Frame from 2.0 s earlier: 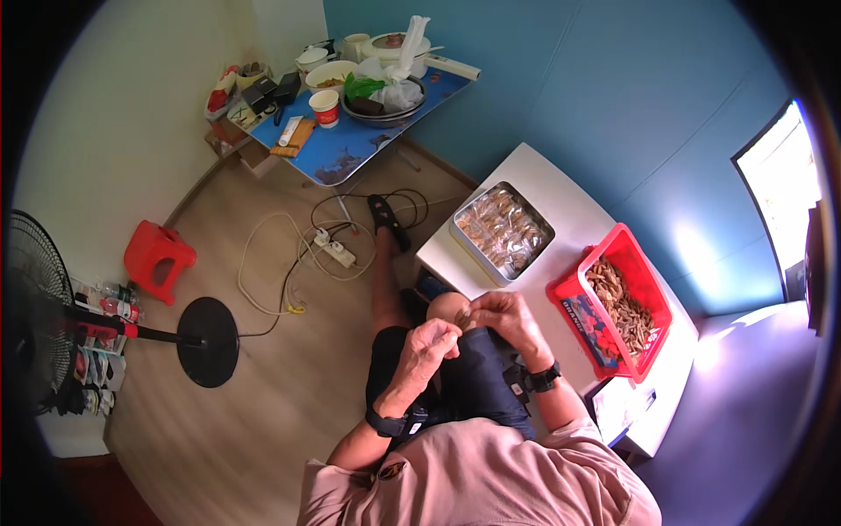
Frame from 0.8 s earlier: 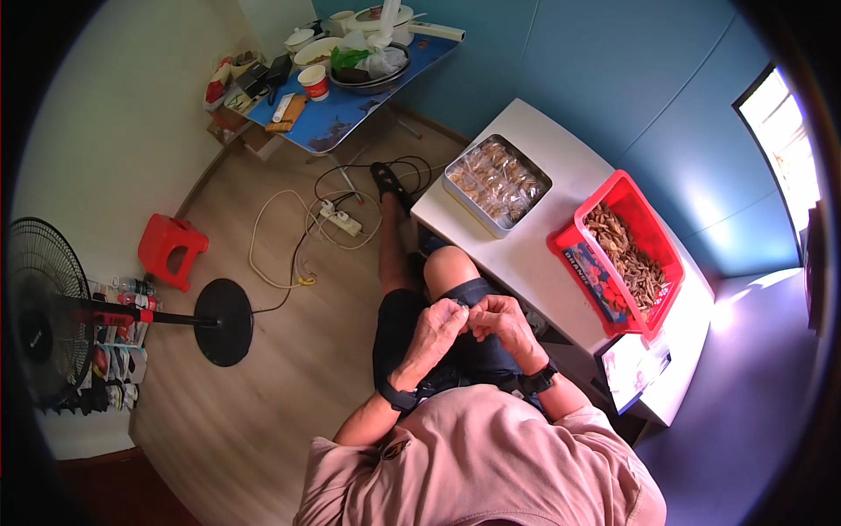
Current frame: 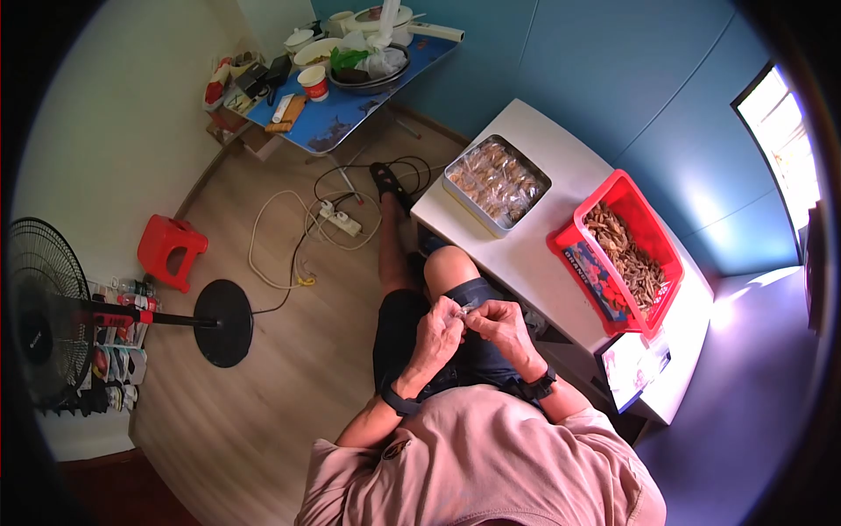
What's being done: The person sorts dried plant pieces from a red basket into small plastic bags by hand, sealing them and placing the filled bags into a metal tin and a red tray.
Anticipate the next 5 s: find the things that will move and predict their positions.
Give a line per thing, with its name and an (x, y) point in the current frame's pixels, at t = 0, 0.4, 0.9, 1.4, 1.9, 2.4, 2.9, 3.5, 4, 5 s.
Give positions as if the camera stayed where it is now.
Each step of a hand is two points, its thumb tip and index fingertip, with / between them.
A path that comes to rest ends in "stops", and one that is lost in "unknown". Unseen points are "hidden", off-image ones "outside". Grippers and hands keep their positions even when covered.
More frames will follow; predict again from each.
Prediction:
bunch of empty clear plastic bags: (453, 320) (454, 320) (484, 313) (576, 272) (611, 225) (616, 220) (612, 223) (556, 245) (486, 266) (447, 343)
small clear plastic bag: (464, 314) (468, 315) (507, 309) (597, 268) (627, 224) (632, 223) (639, 216) (622, 216) (626, 215) (437, 318)
left hand: (461, 315)/(458, 315) (463, 319)/(457, 313) (494, 309)/(495, 307) (585, 263)/(586, 268) (618, 224)/(623, 228) (624, 221)/(626, 221) (618, 218)/(621, 218) (568, 242)/(572, 242) (492, 249)/(501, 247) (457, 323)/(464, 325)
right hand: (468, 317)/(469, 325) (470, 322)/(472, 329) (523, 299)/(513, 306) (612, 270)/(606, 278) (653, 211)/(651, 217) (641, 217)/(636, 213) (655, 205)/(655, 215) (638, 208)/(639, 214) (636, 208)/(638, 212) (451, 317)/(448, 309)

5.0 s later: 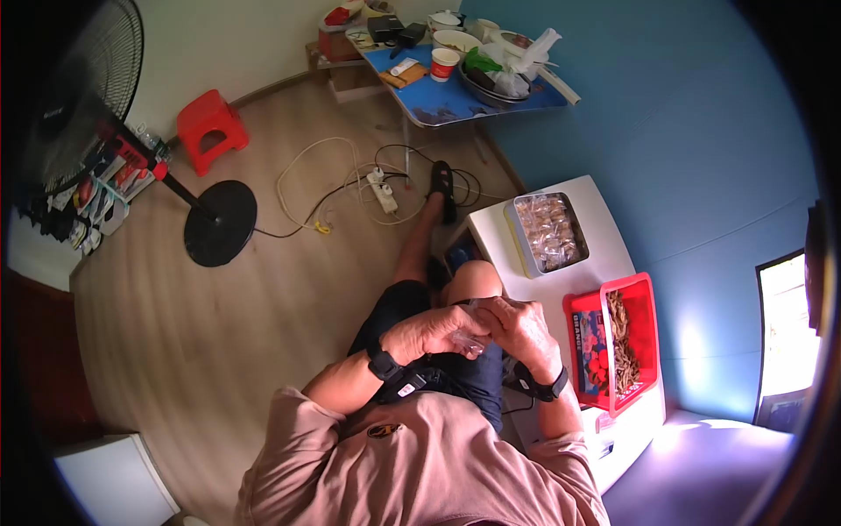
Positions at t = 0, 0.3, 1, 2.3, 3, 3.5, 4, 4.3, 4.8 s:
bunch of empty clear plastic bags: (468, 338) (470, 326) (466, 282) (518, 303) (614, 322) (564, 314) (529, 309) stops
small clear plastic bag: hidden hidden (548, 253) (547, 316) (630, 331) (636, 319) (633, 315) (634, 323) (637, 317)
left hand: (487, 323)/(489, 329) (479, 330)/(497, 330) (475, 285)/(489, 293) (543, 317)/(538, 321) (623, 324)/(628, 325) (576, 313)/(574, 318) (543, 308)/(541, 315) stops
right hand: (484, 316)/(485, 308) (505, 300)/(508, 291) (544, 258)/(547, 254) (561, 326)/(567, 303) (640, 339)/(635, 342) (649, 314)/(646, 325) (637, 311)/(636, 316) (634, 312)/(636, 319) (639, 316)/(641, 321)

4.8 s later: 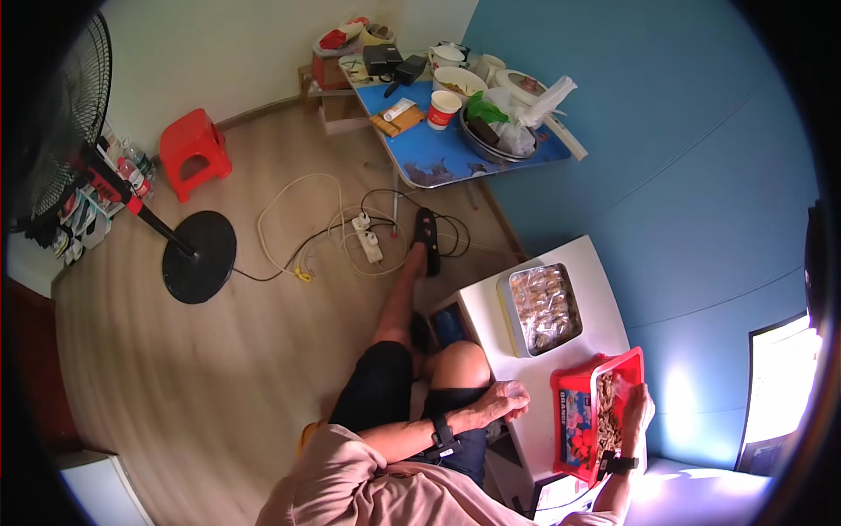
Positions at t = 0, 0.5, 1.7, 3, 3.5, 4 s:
bunch of empty clear plastic bags: (515, 396) (506, 398) (453, 441) (451, 434) (444, 430) (446, 400)
small clear plastic bag: (624, 393) (626, 401) (466, 427) (463, 419) (456, 417) hidden
left hand: (528, 398)/(526, 405) (520, 393)/(522, 402) (470, 428)/(475, 435) (467, 432)/(474, 439) (461, 433)/(461, 440) (455, 407)/(459, 409)
right hand: (627, 392)/(628, 397) (633, 397)/(634, 400) (475, 422)/(476, 415) (474, 419)/(473, 414) (471, 429)/(463, 406) (547, 325)/(547, 321)

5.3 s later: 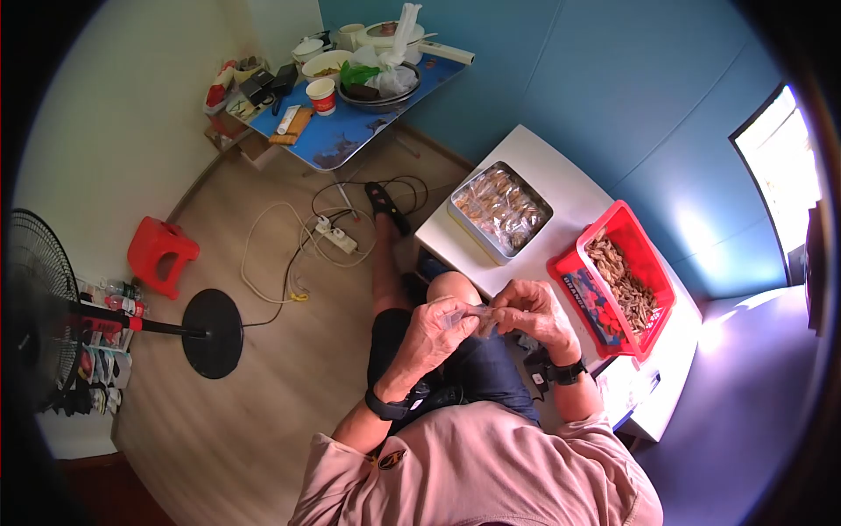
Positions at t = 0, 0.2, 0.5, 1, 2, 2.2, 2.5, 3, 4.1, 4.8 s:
bunch of empty clear plastic bags: (451, 317) (461, 313) (516, 291) (545, 292) (505, 317) (491, 320) (469, 322) (460, 364) stops
small clear plastic bag: (484, 318) (493, 312) (549, 286) (629, 272) (638, 257) (600, 244) (510, 307) (462, 342) (465, 339) (458, 340)
left hand: (479, 319)/(475, 313) (487, 312)/(489, 312) (539, 290)/(539, 286) (558, 289)/(559, 296) (517, 296)/(522, 303) (501, 295)/(514, 306) (471, 294)/(497, 315) (467, 339)/(484, 351) (473, 354)/(483, 356) (474, 355)/(481, 360)
right hand: (499, 315)/(496, 311) (510, 323)/(502, 304) (557, 307)/(545, 312) (648, 264)/(649, 270) (639, 243)/(643, 252) (618, 240)/(615, 242) (529, 298)/(530, 304) (482, 336)/(481, 333) (477, 356)/(457, 326) (464, 347)/(460, 335)

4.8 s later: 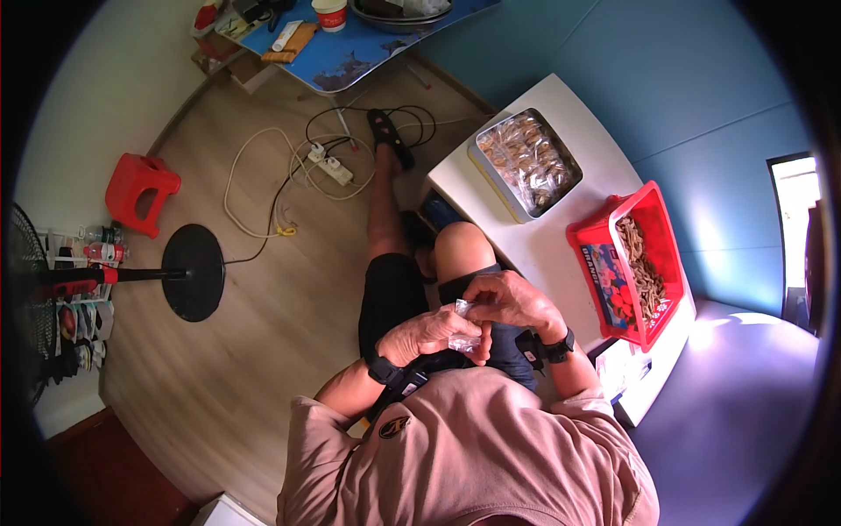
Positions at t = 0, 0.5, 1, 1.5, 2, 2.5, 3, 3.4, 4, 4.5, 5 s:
bunch of empty clear plastic bags: (464, 330) (468, 337) (464, 324) (433, 271) (436, 258) (427, 262) (443, 245) (458, 283) (477, 311) stops
small clear plastic bag: hidden hidden hidden (523, 163) (518, 167) (522, 173) (540, 219) (517, 281) (495, 310) stops
left hand: (482, 330)/(488, 336) (485, 346)/(502, 342) (476, 333)/(480, 337) (449, 274)/(454, 277) (453, 258)/(458, 263) (443, 262)/(447, 263) (466, 251)/(470, 253) (478, 293)/(479, 293) (501, 308)/(492, 318) stops
right hand: (472, 318)/(468, 302) (484, 318)/(487, 318) (501, 277)/(496, 272) (518, 167)/(521, 164) (523, 166)/(523, 167) (520, 167)/(521, 172) (554, 217)/(558, 205) (525, 277)/(518, 279) (489, 316)/(494, 322) (509, 316)/(506, 323) (502, 313)/(498, 324)

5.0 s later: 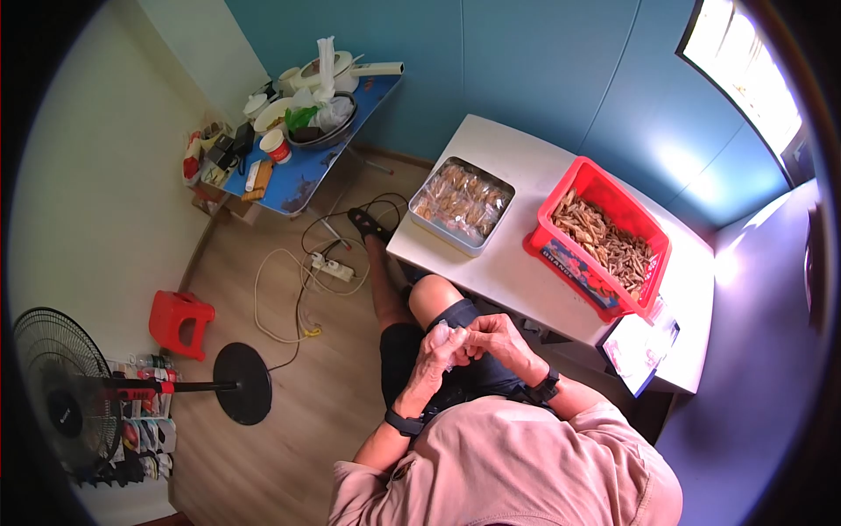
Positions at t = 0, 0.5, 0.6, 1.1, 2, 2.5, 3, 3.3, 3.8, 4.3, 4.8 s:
bunch of empty clear plastic bags: (442, 338) (444, 336) (443, 335) (436, 335) (440, 336) (500, 303) (578, 223) (570, 220) (526, 252) (504, 265) (489, 276)
small clear plastic bag: (461, 335) (459, 332) (455, 331) (454, 331) (454, 326) (522, 299) (607, 231) (620, 194) (602, 197) (602, 199) (601, 204)
left hand: (461, 333)/(463, 343) (455, 333)/(460, 341) (455, 335)/(458, 342) (456, 332)/(453, 342) (447, 330)/(445, 332) (506, 308)/(508, 300) (586, 227)/(589, 224) (580, 219)/(582, 214) (533, 250)/(539, 250) (516, 265)/(520, 263) (501, 274)/(503, 270)
right hand: (464, 334)/(467, 344) (462, 335)/(465, 345) (462, 329)/(464, 340) (458, 332)/(461, 341) (467, 326)/(466, 323) (538, 284)/(531, 292) (618, 216)/(621, 230) (632, 185)/(635, 194) (609, 181)/(611, 185) (608, 185)/(610, 194) (608, 192)/(606, 194)

